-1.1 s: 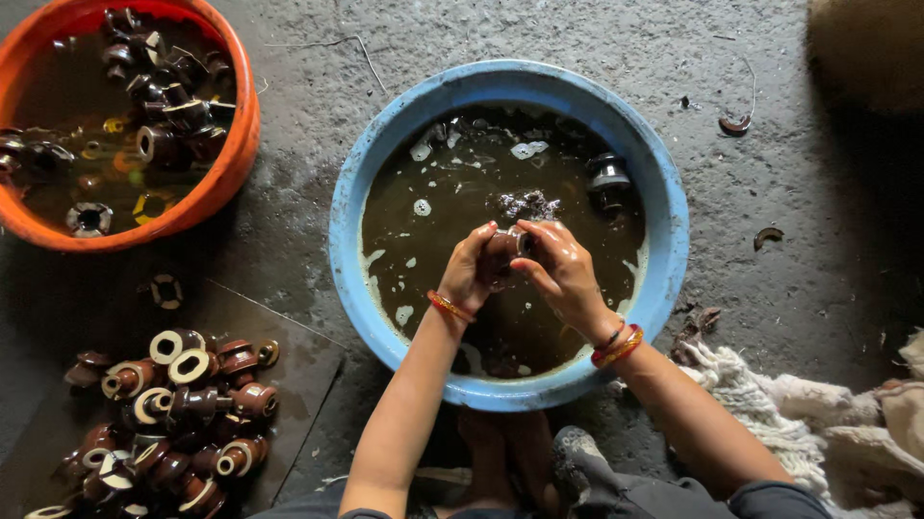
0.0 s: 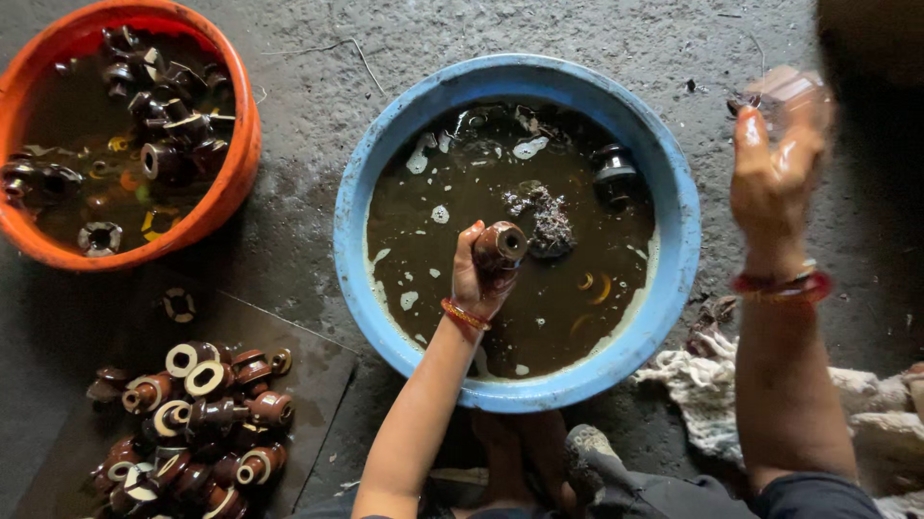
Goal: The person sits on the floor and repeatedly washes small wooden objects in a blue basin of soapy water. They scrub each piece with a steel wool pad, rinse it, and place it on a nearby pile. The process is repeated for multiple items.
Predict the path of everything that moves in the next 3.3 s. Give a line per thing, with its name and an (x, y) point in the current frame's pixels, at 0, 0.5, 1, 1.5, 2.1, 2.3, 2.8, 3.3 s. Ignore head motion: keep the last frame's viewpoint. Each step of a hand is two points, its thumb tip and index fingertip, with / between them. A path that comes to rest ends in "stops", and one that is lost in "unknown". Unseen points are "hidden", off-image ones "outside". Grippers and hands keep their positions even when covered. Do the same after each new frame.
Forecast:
brown glazed knob-shaped piece: (500, 248) (502, 250) (497, 253) (534, 236) (526, 255) (523, 260) (534, 264) (537, 242)
left hand: (476, 222)/(506, 231) (473, 222)/(510, 238) (482, 236)/(487, 239) (540, 251)/(520, 218) (550, 285)/(531, 234) (544, 286)/(525, 240) (556, 288)/(541, 249) (535, 265)/(527, 227)
right hand: (685, 149)/(680, 147) (519, 274)/(518, 224) (511, 255)/(514, 221) (561, 208)/(548, 216) (538, 275)/(538, 224) (540, 270)/(537, 228) (569, 216)/(555, 225) (675, 135)/(708, 115)

